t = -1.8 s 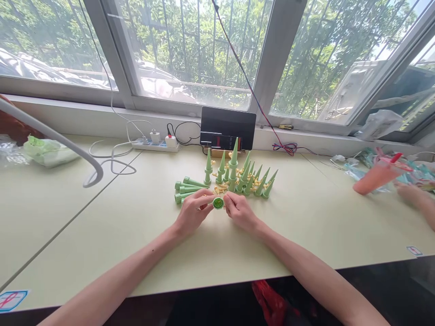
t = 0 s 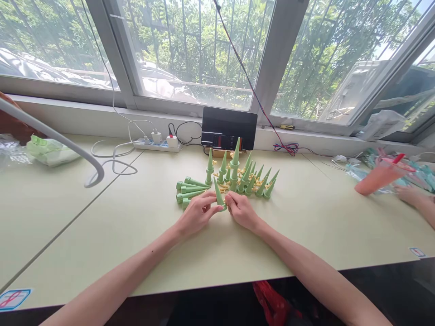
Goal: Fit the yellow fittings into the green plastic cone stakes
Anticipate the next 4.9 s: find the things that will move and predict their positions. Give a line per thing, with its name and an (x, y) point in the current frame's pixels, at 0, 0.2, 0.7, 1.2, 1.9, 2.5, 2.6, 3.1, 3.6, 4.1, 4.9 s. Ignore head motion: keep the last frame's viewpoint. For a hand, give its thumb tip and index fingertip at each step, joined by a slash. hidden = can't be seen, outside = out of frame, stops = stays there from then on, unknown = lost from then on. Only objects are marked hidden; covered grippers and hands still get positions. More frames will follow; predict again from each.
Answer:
green plastic cone stake: (219, 195) (219, 195) (220, 197) (221, 200) (221, 199) (223, 208) (223, 208) (221, 206) (222, 198) (224, 195) (220, 197)
left hand: (222, 205)/(216, 214) (222, 205)/(220, 212) (221, 206)/(218, 211) (219, 204)/(223, 206) (219, 193)/(218, 218) (224, 206)/(218, 213) (224, 207)/(217, 211) (223, 207)/(217, 206) (221, 204)/(223, 199) (217, 194)/(216, 197) (224, 204)/(217, 210)

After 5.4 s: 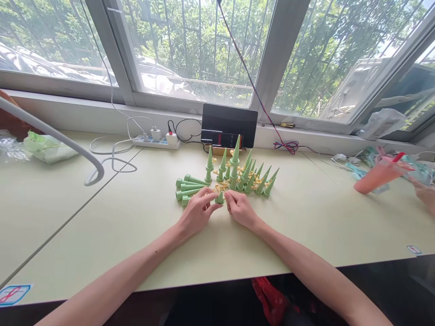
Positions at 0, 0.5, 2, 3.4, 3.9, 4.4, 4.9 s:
left hand: (220, 203)/(221, 202) (220, 193)/(218, 198) (222, 200)/(219, 199) (225, 204)/(220, 206) (224, 203)/(222, 201) (224, 202)/(222, 199) (220, 202)/(217, 192)
right hand: (225, 193)/(232, 206) (229, 190)/(234, 202) (217, 203)/(226, 206) (217, 205)/(226, 209) (217, 207)/(224, 207) (223, 208)/(225, 206) (226, 199)/(228, 200)

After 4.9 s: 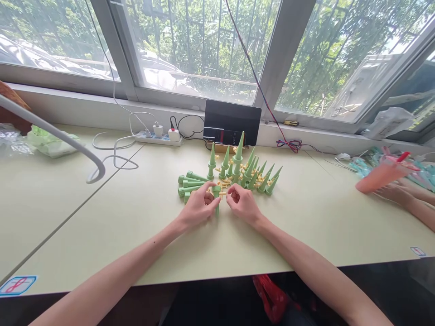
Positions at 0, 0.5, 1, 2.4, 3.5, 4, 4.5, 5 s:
green plastic cone stake: (217, 197) (215, 212) (215, 212) (215, 213) (213, 201) stops
small yellow fitting: (222, 194) (221, 205) (221, 206) (221, 207) (219, 195) stops
left hand: (222, 199)/(219, 189) (218, 200)/(220, 198) (215, 192)/(216, 191) (218, 196)/(218, 196) (216, 191)/(214, 187) (215, 189)/(212, 187) (216, 190)/(214, 187) (219, 193)/(217, 186)
right hand: (228, 196)/(230, 197) (229, 193)/(224, 190) (227, 195)/(215, 188) (228, 196)/(225, 197) (228, 190)/(225, 191) (228, 191)/(226, 191) (225, 194)/(224, 190) (224, 194)/(223, 186)

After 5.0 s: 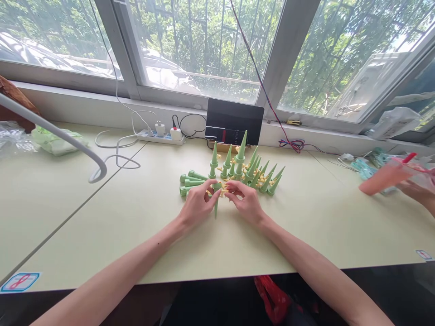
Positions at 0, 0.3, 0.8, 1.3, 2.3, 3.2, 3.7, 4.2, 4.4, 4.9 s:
right hand: (226, 193)/(225, 185) (227, 192)/(225, 187) (228, 191)/(224, 192) (226, 193)/(224, 194) (226, 194)/(226, 190) (228, 193)/(226, 191) (229, 190)/(226, 193) (225, 194)/(227, 193) (225, 193)/(227, 196) (227, 192)/(229, 198)

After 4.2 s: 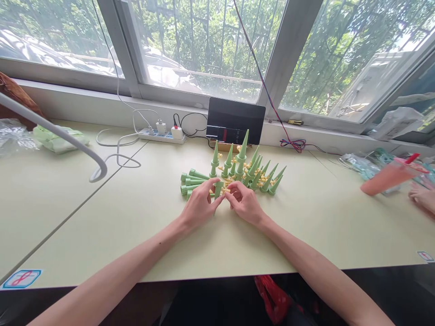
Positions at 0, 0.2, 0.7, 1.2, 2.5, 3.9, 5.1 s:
right hand: (226, 194)/(228, 192) (226, 193)/(228, 195) (228, 191)/(230, 198) (227, 193)/(231, 200) stops

